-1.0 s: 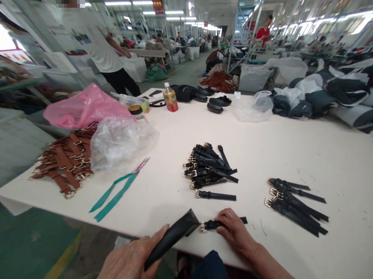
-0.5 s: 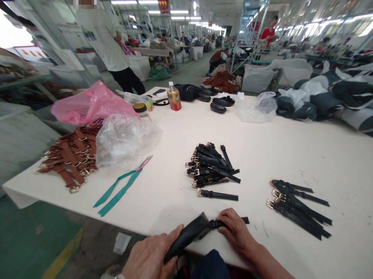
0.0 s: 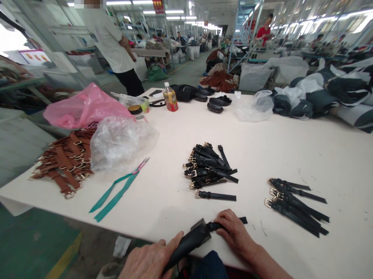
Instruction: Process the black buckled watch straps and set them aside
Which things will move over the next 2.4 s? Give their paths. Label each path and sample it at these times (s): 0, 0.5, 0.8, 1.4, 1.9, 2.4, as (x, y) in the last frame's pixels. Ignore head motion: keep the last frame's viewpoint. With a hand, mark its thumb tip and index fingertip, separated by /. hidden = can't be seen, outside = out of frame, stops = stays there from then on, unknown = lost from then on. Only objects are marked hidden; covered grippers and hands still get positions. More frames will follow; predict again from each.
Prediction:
black-handled metal hammer tool: (186, 244) (187, 242) (182, 245) (168, 237) (179, 230) (169, 231)
black watch strap with gold buckle: (222, 225) (222, 223) (220, 225) (217, 227) (216, 231) (212, 227)
left hand: (168, 262)/(181, 233) (168, 261)/(183, 232) (163, 265)/(179, 233) (149, 259)/(161, 230) (165, 253)/(173, 224) (154, 250)/(162, 225)
right hand: (218, 229)/(214, 225) (219, 229)/(215, 226) (218, 231)/(213, 226) (212, 229)/(210, 223) (210, 230)/(208, 224) (208, 228)/(210, 227)

